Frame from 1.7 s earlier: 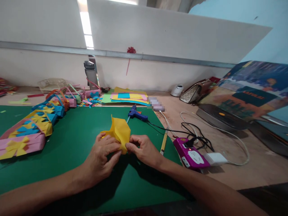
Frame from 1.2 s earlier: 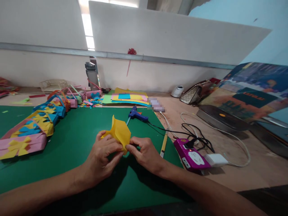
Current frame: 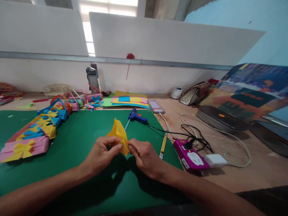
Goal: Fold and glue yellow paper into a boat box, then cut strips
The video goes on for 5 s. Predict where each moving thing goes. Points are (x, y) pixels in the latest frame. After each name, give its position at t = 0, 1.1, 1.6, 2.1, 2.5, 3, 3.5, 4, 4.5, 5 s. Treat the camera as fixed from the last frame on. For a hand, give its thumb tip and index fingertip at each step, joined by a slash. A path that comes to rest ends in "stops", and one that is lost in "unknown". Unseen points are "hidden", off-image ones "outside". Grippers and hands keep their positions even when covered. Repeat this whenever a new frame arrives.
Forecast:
folded yellow paper box: (119, 134) (122, 135) (123, 135) (124, 134) (123, 138) (122, 140) (119, 138) (119, 138) (119, 141) (120, 142)
left hand: (123, 144)/(124, 150) (124, 148)/(124, 151) (124, 151)/(124, 159) (124, 150)/(126, 156) (121, 148)/(130, 145) (122, 147)/(122, 153) (112, 141)/(115, 144) (114, 144)/(117, 147) (117, 146)/(119, 152) (120, 147)/(124, 152)
right hand: (129, 146)/(127, 152) (127, 151)/(130, 158) (127, 153)/(129, 158) (126, 153)/(130, 161) (132, 157)/(129, 157) (127, 151)/(131, 157) (128, 150)/(130, 144) (130, 147)/(127, 148) (129, 150)/(127, 155) (127, 151)/(128, 159)

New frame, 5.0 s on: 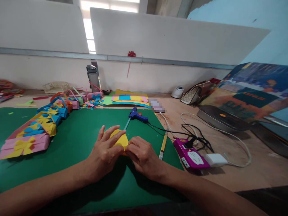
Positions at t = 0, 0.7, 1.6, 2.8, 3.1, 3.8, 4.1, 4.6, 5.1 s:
folded yellow paper box: (120, 140) (116, 135) (117, 135) (125, 124) (124, 124) (125, 132) (123, 133) (119, 142) (117, 150)
left hand: (120, 145)/(124, 150) (115, 138)/(116, 144) (123, 145)/(127, 147) (114, 136)/(113, 131) (113, 135)/(110, 132) (119, 149)/(121, 141) (115, 148)/(114, 127) (110, 140)/(127, 133) (112, 148)/(116, 149)
right hand: (127, 149)/(128, 157) (136, 143)/(134, 147) (132, 147)/(129, 153) (138, 133)/(137, 133) (134, 134)/(133, 133) (125, 146)/(125, 151) (125, 146)/(124, 151) (129, 149)/(130, 160) (129, 152)/(128, 158)

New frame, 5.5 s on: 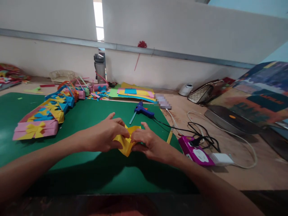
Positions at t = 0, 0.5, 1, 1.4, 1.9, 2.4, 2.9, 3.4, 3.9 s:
folded yellow paper box: (127, 140) (127, 140) (134, 125) (129, 131) (127, 133) (130, 132) (135, 130) (131, 130) (134, 130)
left hand: (120, 144)/(129, 142) (125, 139)/(125, 144) (125, 141)/(127, 125) (126, 134)/(126, 130) (126, 132)/(125, 138) (126, 133)/(125, 139) (126, 140)/(127, 144) (125, 128)/(122, 140) (134, 153)/(138, 131)
right hand: (135, 147)/(132, 149) (128, 155)/(131, 153) (134, 137)/(131, 141) (129, 147)/(128, 153) (124, 155)/(124, 153) (126, 151)/(124, 152) (129, 145)/(129, 149) (129, 146)/(124, 144) (131, 147)/(131, 148)

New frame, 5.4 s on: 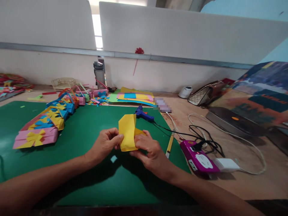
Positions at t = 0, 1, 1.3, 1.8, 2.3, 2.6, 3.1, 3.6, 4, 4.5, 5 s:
folded yellow paper box: (128, 133) (130, 133) (130, 132) (134, 136) (132, 134) (127, 130) (123, 132) (123, 132) (123, 130) (123, 140) (126, 138)
left hand: (127, 134)/(120, 141) (127, 136)/(121, 146) (125, 139)/(121, 147) (128, 145)/(125, 153) (126, 140)/(122, 148) (122, 135)/(118, 143) (119, 138)/(118, 146) (120, 140)/(120, 146) (117, 136)/(114, 142) (118, 137)/(117, 142) (117, 135)/(117, 137)
right hand: (130, 151)/(129, 152) (130, 147)/(132, 151) (134, 145)/(132, 151) (133, 145)/(131, 150) (133, 137)/(132, 140) (128, 132)/(127, 132) (124, 132)/(123, 136) (121, 135)/(120, 139) (128, 132)/(121, 133) (127, 133)/(125, 139) (133, 133)/(131, 139)

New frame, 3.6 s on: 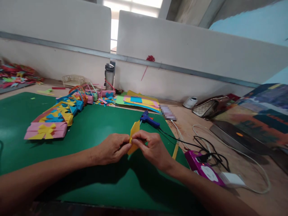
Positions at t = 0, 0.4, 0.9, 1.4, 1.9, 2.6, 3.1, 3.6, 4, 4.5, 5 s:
folded yellow paper box: (134, 136) (136, 134) (134, 143) (138, 142) (138, 143) (141, 144) (143, 148) (142, 150) (141, 148) stops
left hand: (131, 144)/(129, 150) (129, 140)/(124, 145) (130, 140)/(128, 145) (129, 138)/(129, 140) (131, 139)/(130, 139) (132, 150)/(141, 141) (133, 154)/(143, 145) (134, 151)/(141, 146) (134, 147)/(138, 147) (133, 149)/(137, 142) (134, 148)/(137, 147)
right hand: (133, 139)/(131, 143) (143, 137)/(135, 137) (139, 138)/(137, 144) (146, 138)/(142, 144) (144, 141)/(141, 145) (148, 142)/(146, 146) (154, 143)/(149, 147) (151, 146)/(147, 148) (147, 146)/(143, 149) (150, 143)/(145, 149) (146, 145)/(142, 149)

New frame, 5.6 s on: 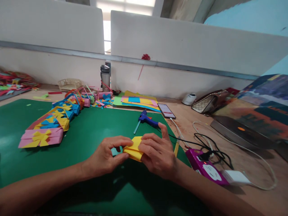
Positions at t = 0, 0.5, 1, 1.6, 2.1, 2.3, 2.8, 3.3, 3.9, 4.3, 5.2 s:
folded yellow paper box: (135, 148) (137, 147) (136, 149) (135, 147) (136, 144) (134, 146) (135, 146) (134, 155) (133, 150) (134, 146) (136, 147)
left hand: (128, 154)/(134, 145) (127, 154)/(133, 148) (126, 144)/(132, 144) (126, 148)/(129, 140) (124, 149)/(126, 151) (123, 151)/(125, 152) (126, 158)/(125, 158) (129, 158)/(135, 155) (129, 157)/(134, 147) (127, 150)/(128, 148) (130, 153)/(134, 150)
right hand: (140, 148)/(139, 151) (141, 150)/(139, 154) (144, 144)/(140, 149) (142, 146)/(137, 145) (141, 145)/(137, 144) (140, 144)/(138, 146) (140, 148)/(137, 152) (141, 153)/(134, 156) (139, 148)/(136, 154) (141, 143)/(139, 150) (139, 149)/(136, 154)

